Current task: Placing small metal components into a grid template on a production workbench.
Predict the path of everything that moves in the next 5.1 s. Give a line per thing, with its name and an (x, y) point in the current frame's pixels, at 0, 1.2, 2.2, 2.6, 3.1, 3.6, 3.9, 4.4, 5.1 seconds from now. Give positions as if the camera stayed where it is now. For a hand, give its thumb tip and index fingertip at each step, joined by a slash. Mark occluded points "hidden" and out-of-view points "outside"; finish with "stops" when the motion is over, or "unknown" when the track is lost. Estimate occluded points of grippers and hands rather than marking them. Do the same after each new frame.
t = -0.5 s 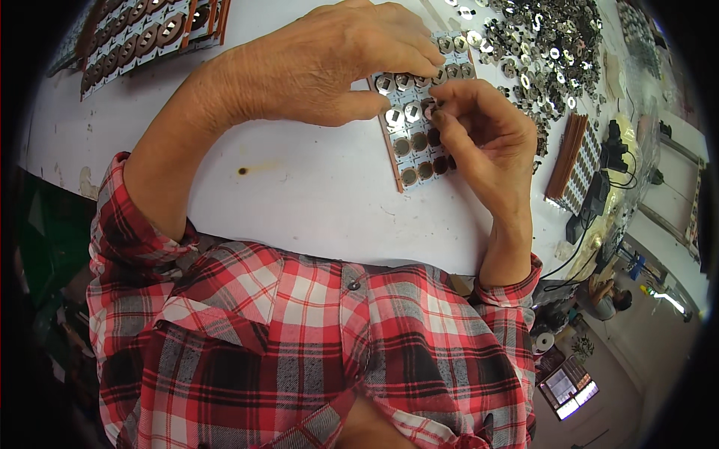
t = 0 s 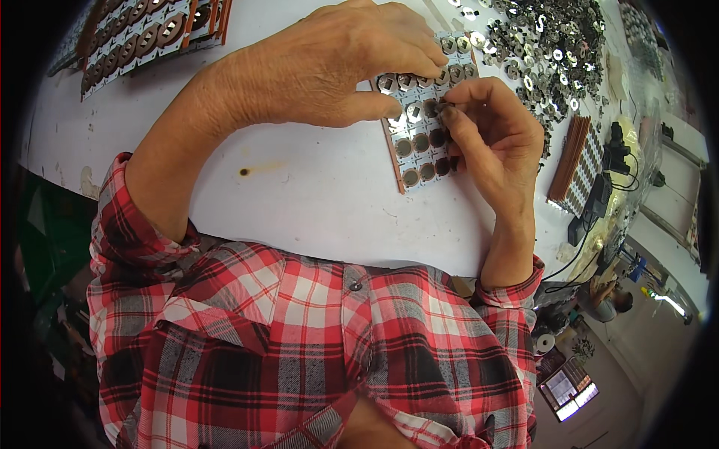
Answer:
small silver metal disc: (443, 108) (430, 110) stops
small silver metal disc: hidden hidden hidden (522, 86) (473, 92) (445, 108) stops
left hand: (396, 84)/(450, 66) (378, 91)/(438, 74) (379, 88)/(434, 76) (379, 89)/(438, 78) (387, 93)/(438, 72) (393, 116)/(438, 80) (398, 115)/(439, 79) (388, 113)/(425, 74) (392, 108)/(438, 73)
right hand: (449, 109)/(444, 93) (431, 119)/(429, 110) (442, 120)/(437, 102) (520, 92)/(519, 81) (477, 103)/(475, 84) (452, 113)/(450, 98) (453, 114)/(449, 103) (507, 100)/(508, 91) (476, 106)/(471, 97)

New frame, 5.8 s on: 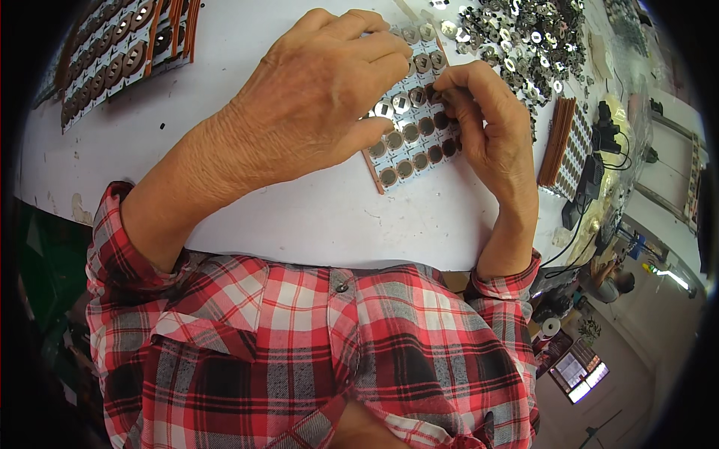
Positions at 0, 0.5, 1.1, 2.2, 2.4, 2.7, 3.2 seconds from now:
small silver metal disc: hidden hidden hidden (474, 90) (456, 92) (468, 85) (479, 80)
left hand: (369, 107)/(410, 66) (372, 110)/(418, 85) (369, 117)/(409, 85) (368, 113)/(415, 83) stops
right hand: (454, 92)/(444, 83) (447, 93)/(442, 81) (443, 98)/(436, 86) (473, 95)/(482, 94) (468, 93)/(457, 88) (472, 89)/(462, 76) (483, 86)/(480, 71)

